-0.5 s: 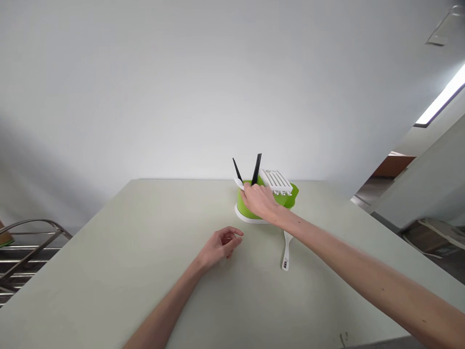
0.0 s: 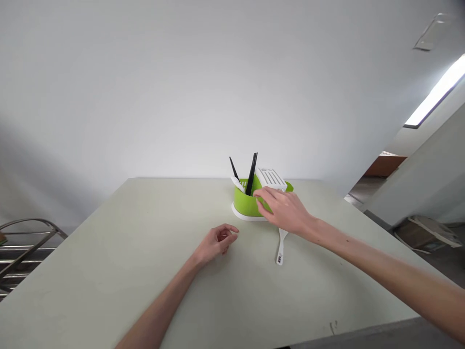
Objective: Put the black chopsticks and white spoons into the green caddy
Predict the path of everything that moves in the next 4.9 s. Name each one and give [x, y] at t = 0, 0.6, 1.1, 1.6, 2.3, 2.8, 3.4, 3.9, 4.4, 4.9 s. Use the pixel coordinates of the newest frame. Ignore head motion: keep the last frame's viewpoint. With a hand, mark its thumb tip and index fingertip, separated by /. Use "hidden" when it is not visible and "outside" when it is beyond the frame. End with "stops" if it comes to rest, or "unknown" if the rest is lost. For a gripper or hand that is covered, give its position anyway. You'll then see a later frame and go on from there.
white plastic spoon: [281, 244] [276, 244] [265, 172] [247, 189] [274, 184] stops
green utensil caddy: [260, 199] [260, 199] [260, 199] [260, 199] [260, 199] [262, 198] [281, 193] stops
left hand: [238, 234]/[238, 235] [239, 233]/[238, 233] [239, 234]/[238, 233] [240, 234]/[238, 235] [238, 233]/[238, 234] [237, 232]/[236, 233] [221, 232]/[222, 233] [206, 229]/[207, 230] [201, 238]/[204, 244] [189, 273]/[192, 274]
right hand: [261, 200]/[256, 198] [274, 221]/[276, 229] [278, 158]/[275, 160] [254, 188]/[249, 190] [278, 197]/[288, 176] [281, 218]/[277, 202] [296, 211]/[295, 197] [296, 211]/[300, 194] [274, 240]/[278, 228] [278, 252]/[279, 236]

